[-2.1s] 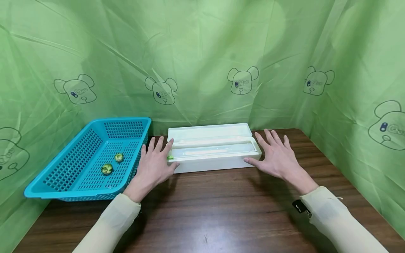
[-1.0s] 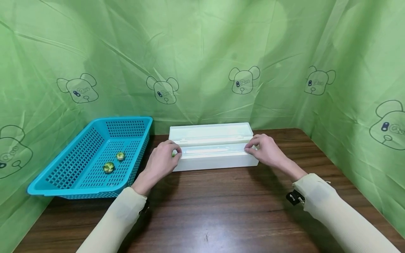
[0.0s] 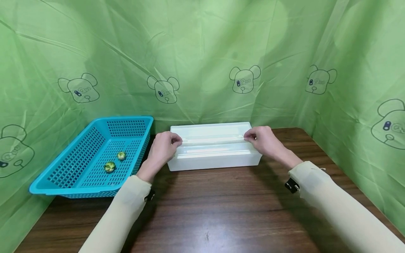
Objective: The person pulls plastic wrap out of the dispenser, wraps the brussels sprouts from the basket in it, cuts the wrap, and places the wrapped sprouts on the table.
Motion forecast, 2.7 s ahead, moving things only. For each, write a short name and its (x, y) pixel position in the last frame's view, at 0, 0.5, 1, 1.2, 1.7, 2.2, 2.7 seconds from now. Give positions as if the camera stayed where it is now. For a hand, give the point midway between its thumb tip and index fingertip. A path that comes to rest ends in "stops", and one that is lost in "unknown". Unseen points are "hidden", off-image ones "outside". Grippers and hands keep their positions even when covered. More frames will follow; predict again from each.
clear plastic wrap sheet: (214, 145) (214, 141) (214, 138) (214, 136) (214, 133) (214, 130) (214, 126)
left hand: (180, 142) (179, 136) (178, 129) (177, 127) (176, 120) (175, 114) (174, 107)
right hand: (245, 139) (246, 134) (247, 127) (248, 125) (250, 119) (252, 111) (255, 104)

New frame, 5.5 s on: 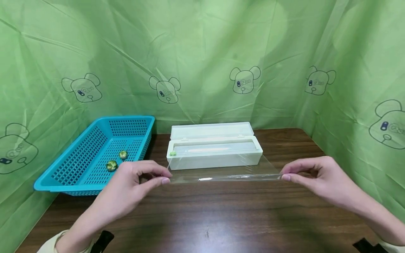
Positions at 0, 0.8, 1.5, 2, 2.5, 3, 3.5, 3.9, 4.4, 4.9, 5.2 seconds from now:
clear plastic wrap sheet: (220, 165) (219, 183) (219, 186) (218, 188) (218, 190) stops
left hand: (168, 181) (171, 218) (176, 225) (178, 224) (179, 228) (179, 231) (177, 226) (179, 221) (176, 204) (174, 207) (175, 207)
right hand: (285, 177) (276, 210) (270, 219) (265, 221) (264, 223) (262, 226) (263, 225) (260, 208) (261, 205) (261, 202) (259, 201)

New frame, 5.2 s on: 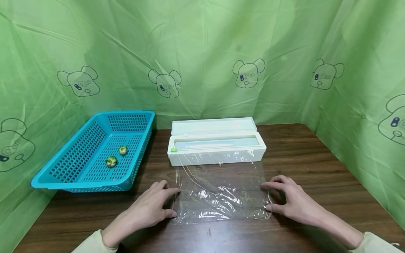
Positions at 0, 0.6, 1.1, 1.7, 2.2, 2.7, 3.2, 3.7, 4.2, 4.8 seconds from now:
left hand: (176, 205) (175, 205) (175, 203) (170, 191) (137, 148) (122, 132) (114, 142) (118, 139) (117, 150) (121, 151)

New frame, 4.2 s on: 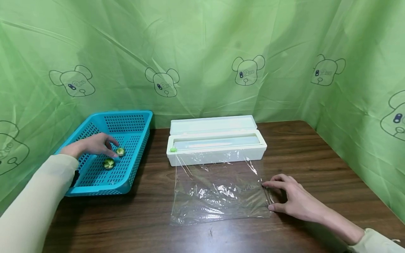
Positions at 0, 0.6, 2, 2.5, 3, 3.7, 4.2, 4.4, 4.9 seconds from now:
small light green brussels sprout: (120, 152) (120, 152) (124, 142) (128, 138) (131, 139) (158, 164) (187, 188) (198, 193) (213, 203)
left hand: (115, 151) (119, 153) (122, 143) (126, 139) (129, 140) (158, 166) (188, 190) (199, 197) (214, 206)

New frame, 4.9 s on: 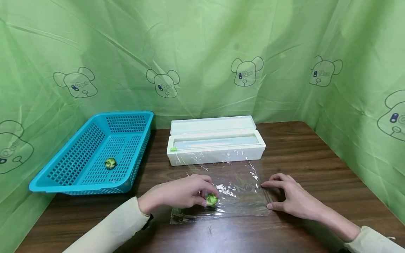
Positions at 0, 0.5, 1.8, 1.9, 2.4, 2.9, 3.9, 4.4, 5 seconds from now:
small light green brussels sprout: (211, 200) (220, 203) (221, 204) (221, 204) (221, 204) (221, 206) stops
left hand: (213, 204) (220, 206) (221, 209) (221, 209) (221, 208) (221, 209) (220, 210) (220, 211) (183, 232)
right hand: (264, 197) (264, 198) (264, 198) (264, 198) (265, 197) (264, 200) (265, 201) (266, 199) (267, 220)

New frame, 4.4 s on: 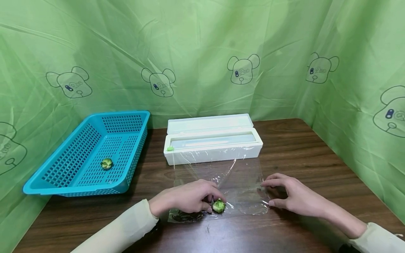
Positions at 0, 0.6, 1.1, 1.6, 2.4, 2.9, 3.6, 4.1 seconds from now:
clear plastic wrap sheet: (217, 186) (217, 186) (218, 185) (218, 182) (217, 178) stops
small light green brussels sprout: (218, 207) (218, 206) (218, 206) (217, 202) (216, 198) stops
left hand: (218, 209) (181, 232) (175, 225) (176, 213) (177, 200) (180, 193) (181, 195) (180, 196)
right hand: (263, 197) (265, 218) (265, 213) (266, 205) (262, 193) (263, 187) (250, 199) (250, 198)

